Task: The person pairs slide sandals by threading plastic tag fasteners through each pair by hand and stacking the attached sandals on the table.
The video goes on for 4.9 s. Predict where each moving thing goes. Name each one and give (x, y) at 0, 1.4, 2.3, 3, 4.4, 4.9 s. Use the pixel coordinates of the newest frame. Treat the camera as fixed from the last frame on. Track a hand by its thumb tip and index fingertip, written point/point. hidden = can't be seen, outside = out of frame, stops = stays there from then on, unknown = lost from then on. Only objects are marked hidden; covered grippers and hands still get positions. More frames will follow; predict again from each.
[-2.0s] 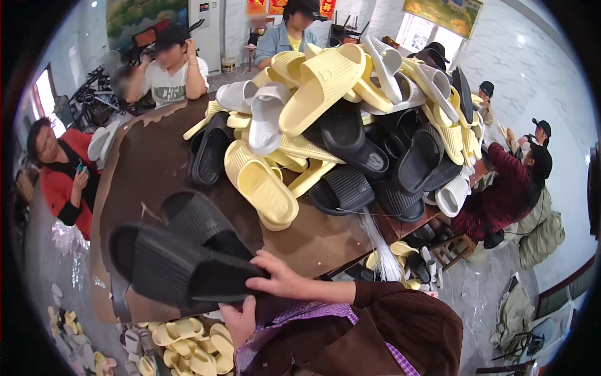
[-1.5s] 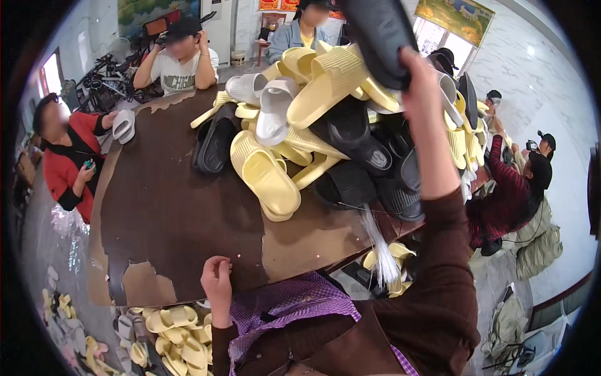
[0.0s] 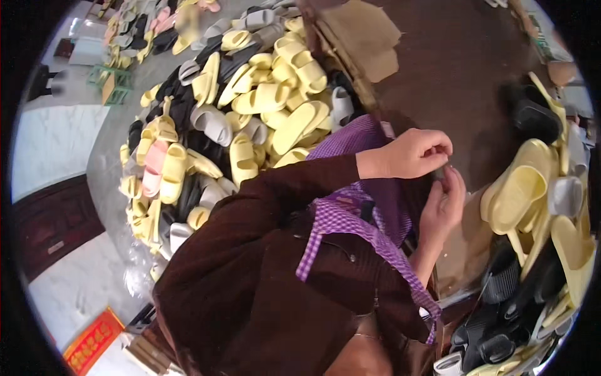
yellow slide sandal: hidden hidden hidden hidden (366, 27) (450, 90)
yellow slide sandal: hidden hidden hidden hidden (423, 72) (492, 105)
left hand: (438, 161)/(441, 155) (314, 133)/(315, 118) (287, 122)/(273, 114) (266, 113)/(256, 110) (294, 18)/(315, 13) (417, 101)/(432, 98)
right hand: (445, 187)/(451, 174) (414, 194)/(420, 178) (414, 185)/(422, 174) (410, 182)/(417, 175) (457, 186)/(464, 175) (475, 166)/(485, 147)

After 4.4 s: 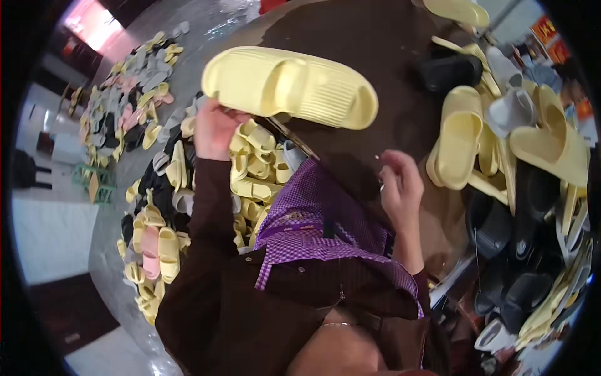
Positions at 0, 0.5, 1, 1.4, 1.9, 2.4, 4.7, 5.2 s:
yellow slide sandal: (268, 83) (344, 97) (368, 123) (368, 121) (355, 120) (414, 152) hidden (405, 145)
yellow slide sandal: (324, 95) (390, 86) (386, 83) (362, 67) (322, 74) (304, 82) hidden (369, 117)
left hand: (216, 98)/(229, 88) (323, 120)/(336, 112) (330, 117)/(335, 110) (319, 61)/(325, 64) (292, 53)/(297, 55) (274, 32)/(280, 34) (461, 183)/(491, 156) (435, 252)/(461, 242)
right hand: (387, 169)/(387, 156) (394, 144)/(397, 124) (384, 153)/(384, 146) (402, 155)/(392, 141) (396, 153)/(395, 136) (481, 145)/(481, 134) outside (425, 306)/(430, 301)

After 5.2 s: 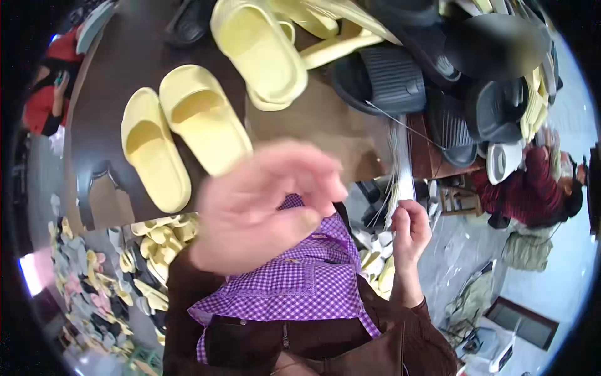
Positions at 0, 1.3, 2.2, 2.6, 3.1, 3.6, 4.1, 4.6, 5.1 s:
thin plastic tag fastener: hidden (303, 176) (281, 191) (277, 180) (266, 185) (241, 204) (205, 209) (215, 198) (242, 198)
left hand: (321, 212)/(340, 168) (280, 193)/(279, 201) (240, 223)/(238, 227) (215, 223)/(217, 228) (178, 245)/(182, 253) (140, 263)/(148, 270) (183, 255)/(181, 260) (204, 241)/(213, 236) (234, 197)/(237, 178)
right hand: (402, 212)/(403, 202) (383, 178)/(386, 152) (371, 160)/(368, 142) (373, 152)/(375, 133) (375, 145)/(380, 126) (378, 143)/(381, 124) (385, 149)/(382, 133) (251, 179)/(240, 169) (286, 226)/(272, 224)

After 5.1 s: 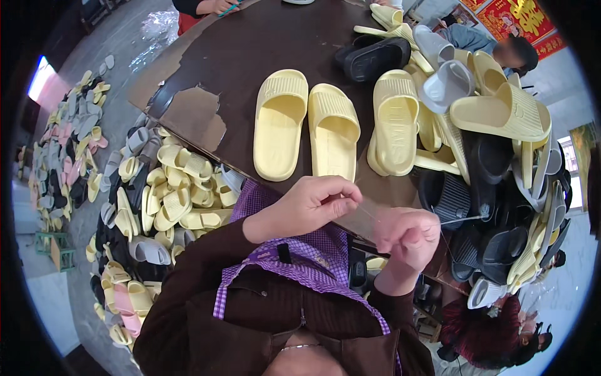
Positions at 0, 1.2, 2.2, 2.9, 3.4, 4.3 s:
thin plastic tag fastener: (370, 211) (336, 201) (325, 200) (330, 176) (327, 165) (323, 133)
left hand: (351, 206)/(358, 197) (320, 224)/(324, 218) (320, 209)/(308, 209) (325, 183)/(312, 184) (327, 189)/(317, 193) (320, 140)/(307, 142)
right hand: (415, 235)/(385, 234) (349, 167)/(339, 186) (351, 167)/(356, 179) (352, 152)/(355, 154) (342, 136)/(343, 139) (349, 132)/(349, 133)

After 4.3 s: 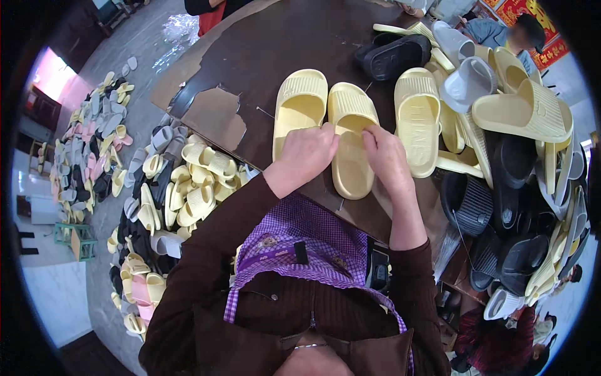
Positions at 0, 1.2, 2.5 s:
thin plastic tag fastener: (342, 133) (358, 133) (329, 89)
left hand: (338, 139)/(326, 142) (349, 167)/(341, 164) (321, 113)/(319, 109)
right hand: (368, 131)/(368, 132) (370, 93)/(369, 92) (334, 72)/(332, 68)

